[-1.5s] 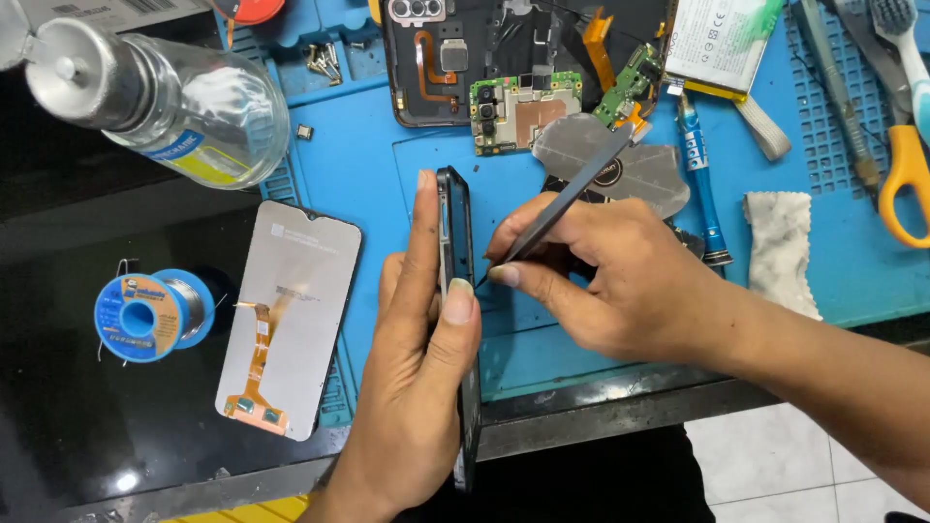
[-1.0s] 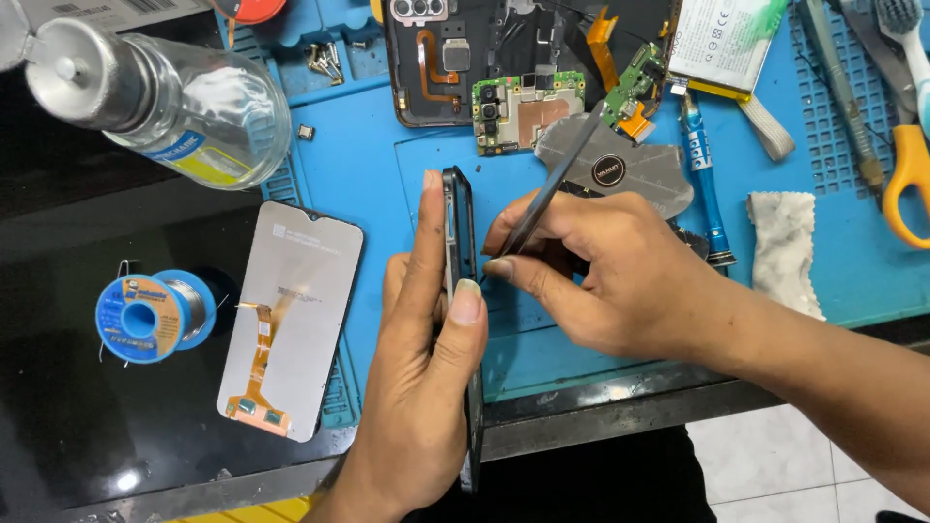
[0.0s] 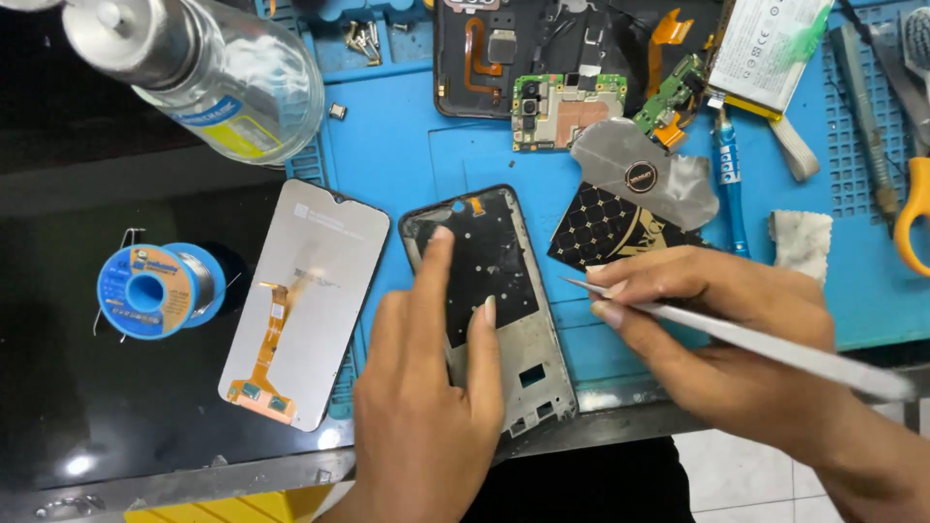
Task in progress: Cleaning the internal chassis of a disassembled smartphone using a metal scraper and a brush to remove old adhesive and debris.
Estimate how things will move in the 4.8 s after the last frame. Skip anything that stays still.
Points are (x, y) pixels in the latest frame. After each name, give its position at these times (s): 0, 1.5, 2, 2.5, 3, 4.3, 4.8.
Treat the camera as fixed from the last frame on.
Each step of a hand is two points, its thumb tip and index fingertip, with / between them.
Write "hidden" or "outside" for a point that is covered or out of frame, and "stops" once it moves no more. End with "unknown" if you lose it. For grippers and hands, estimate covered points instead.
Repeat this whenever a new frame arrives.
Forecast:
smartphone chassis frame: (494, 312) (486, 337) (501, 337) stops
metal tweezers (scraper): (738, 337) (652, 370) (647, 370) (644, 372) (647, 378) (660, 397) (656, 401)
left hand: (485, 313)/(441, 234) (470, 309)/(401, 175) (488, 305)/(454, 188) stops
right hand: (599, 313)/(614, 299) (570, 338)/(574, 323) (565, 336)/(573, 326) (564, 338)/(572, 328) (563, 342)/(575, 341) (571, 362)/(580, 353) (572, 363)/(580, 353)

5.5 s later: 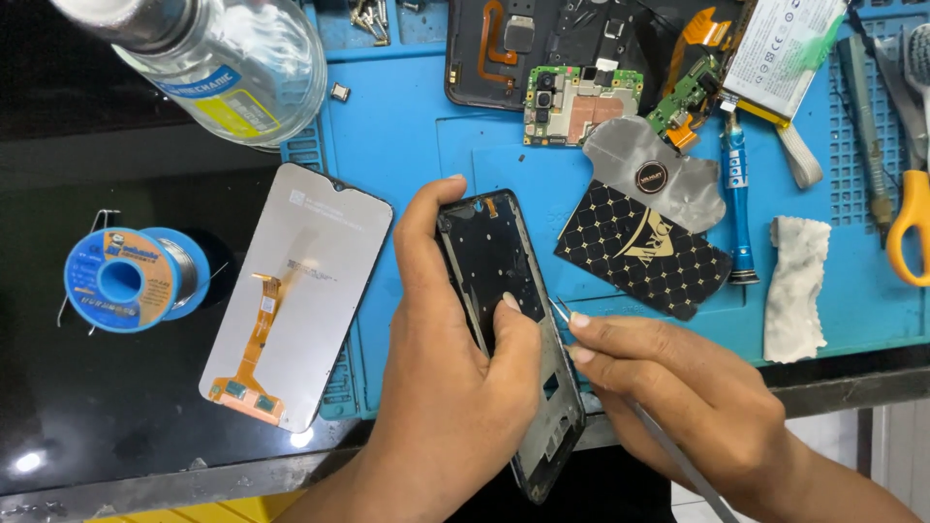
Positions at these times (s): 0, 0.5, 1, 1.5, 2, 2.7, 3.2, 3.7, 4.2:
metal tweezers (scraper): (648, 418) (641, 413) (637, 415) (643, 417) (655, 425) (638, 402) (629, 410) (621, 414) (606, 395)
right hand: (591, 382)/(584, 362) (575, 364)/(578, 349) (572, 357)/(578, 354) (577, 370)/(579, 357) (579, 364)/(583, 356) (621, 362)/(566, 317) (634, 372)/(564, 318) (650, 390)/(560, 323) (635, 370)/(549, 290)

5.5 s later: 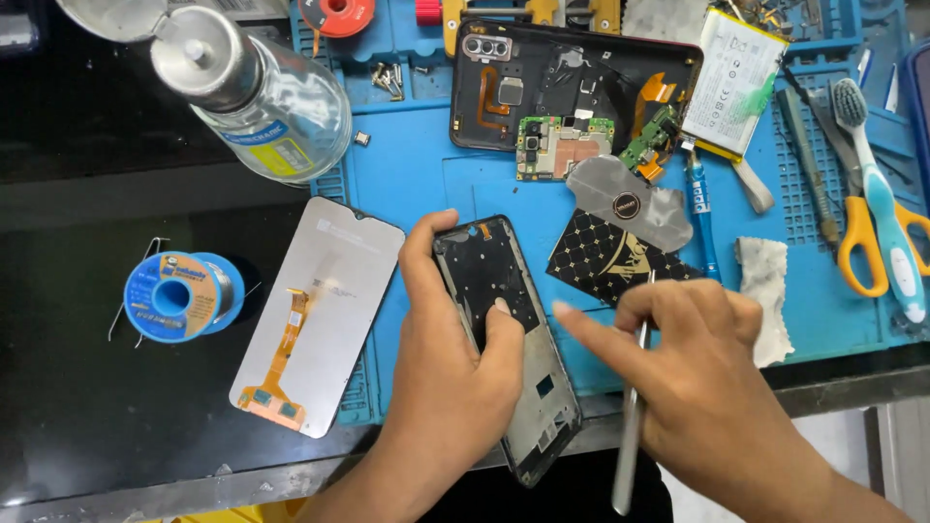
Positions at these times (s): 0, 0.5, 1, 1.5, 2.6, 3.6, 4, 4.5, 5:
smartphone chassis frame: (511, 347) (512, 348) (518, 349) (506, 305) (487, 300) stops
metal tweezers (scraper): (635, 392) (595, 336) (615, 367) (769, 249) (623, 135) (599, 165) (602, 164) (602, 166) (604, 155)
left hand: (497, 303)/(459, 218) (492, 305)/(456, 217) (504, 301)/(466, 214) (511, 259)/(507, 155) (491, 246)/(470, 165) (483, 249)/(469, 170) stops
right hand: (673, 367)/(566, 316) (637, 303)/(532, 262) (600, 326)/(540, 298) (637, 248)/(639, 225) (549, 212)/(568, 175) (538, 225)/(548, 200) (536, 212)/(550, 186) (537, 217)/(550, 190) (536, 205)/(552, 176)

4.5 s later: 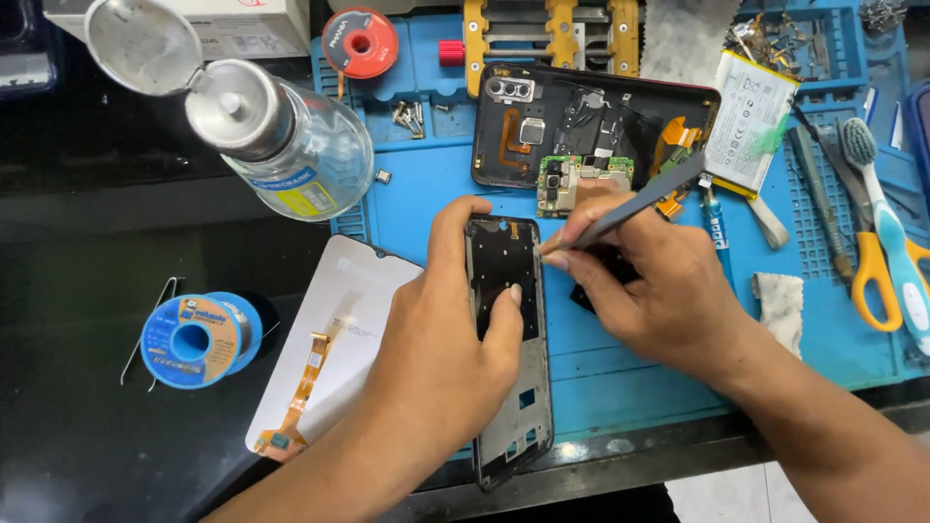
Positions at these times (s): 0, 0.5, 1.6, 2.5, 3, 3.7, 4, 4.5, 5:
smartphone chassis frame: (510, 349) (510, 348) (511, 345) (502, 354) (507, 368) stops
metal tweezers (scraper): (625, 211) (627, 201) (670, 180) (656, 193) (627, 153) (615, 224) (616, 236) (625, 217) (621, 217)
left hand: (505, 294)/(492, 213) (508, 293)/(491, 214) (510, 291)/(494, 215) (500, 285)/(482, 222) (496, 289)/(473, 227) stops
right hand: (559, 258)/(573, 234) (558, 247)/(576, 220) (568, 237)/(596, 209) (556, 228)/(580, 208) (543, 233)/(559, 203) (541, 241)/(548, 227) (536, 239)/(535, 235) (544, 241)/(544, 227) (546, 239)/(541, 232)

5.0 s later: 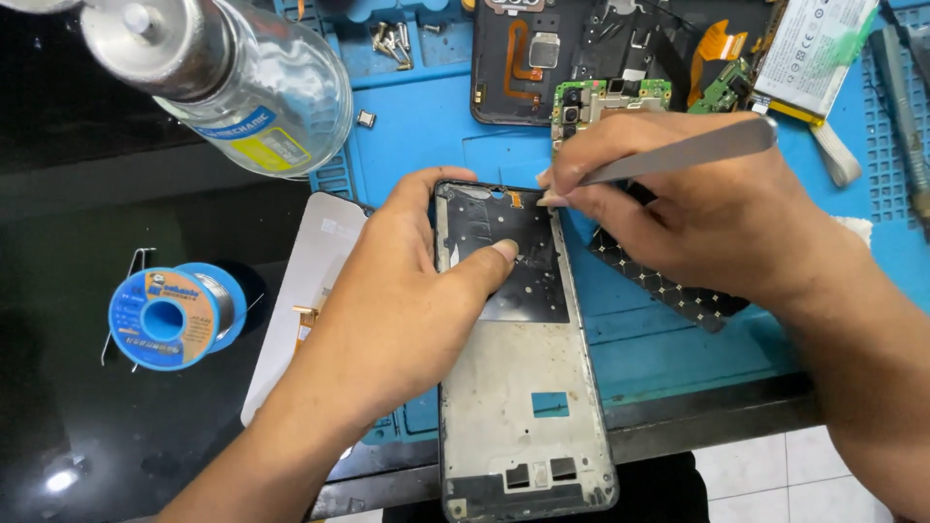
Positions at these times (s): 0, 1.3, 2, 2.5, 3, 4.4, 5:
metal tweezers (scraper): (661, 158) (654, 100) (661, 124) (681, 111) (672, 114) (672, 135) (663, 150)
right hand: (566, 191)/(560, 183) (542, 180)/(571, 150) (540, 190)/(561, 168) (541, 184)/(571, 160) (549, 183)/(569, 164) (559, 190)/(577, 187) (572, 195)/(579, 192)

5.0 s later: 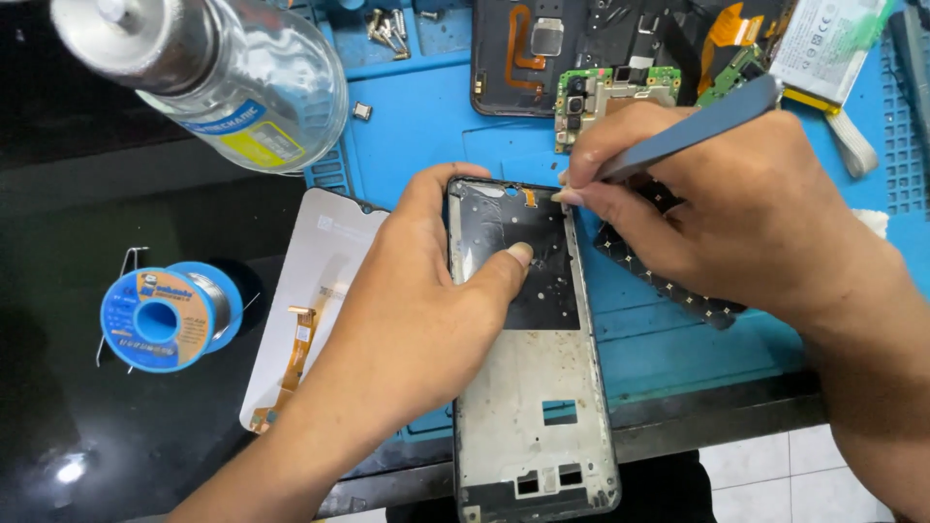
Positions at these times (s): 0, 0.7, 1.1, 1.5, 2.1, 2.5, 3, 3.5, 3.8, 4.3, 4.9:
metal tweezers (scraper): (673, 139) (687, 129) (712, 105) (675, 161) (678, 140) (663, 134) (662, 103) (689, 97) (682, 117) (676, 92) (687, 90)
left hand: (515, 249)/(493, 182) (527, 253)/(504, 191) (525, 254)/(503, 191) (527, 255)/(506, 191) (527, 253)/(504, 185) (527, 257)/(507, 191) (531, 254)/(514, 190) (534, 243)/(511, 162) (537, 252)/(509, 165) (556, 272)/(521, 171) (541, 284)/(507, 183)
right hand: (575, 187)/(582, 184) (556, 190)/(575, 178) (561, 187)/(583, 165) (570, 194)/(575, 179) (596, 197)/(604, 175) (602, 196)/(591, 180) (596, 195)/(598, 162) (592, 185)/(601, 166) (601, 187)/(607, 161) (631, 172)/(609, 157) (619, 168)/(612, 148)

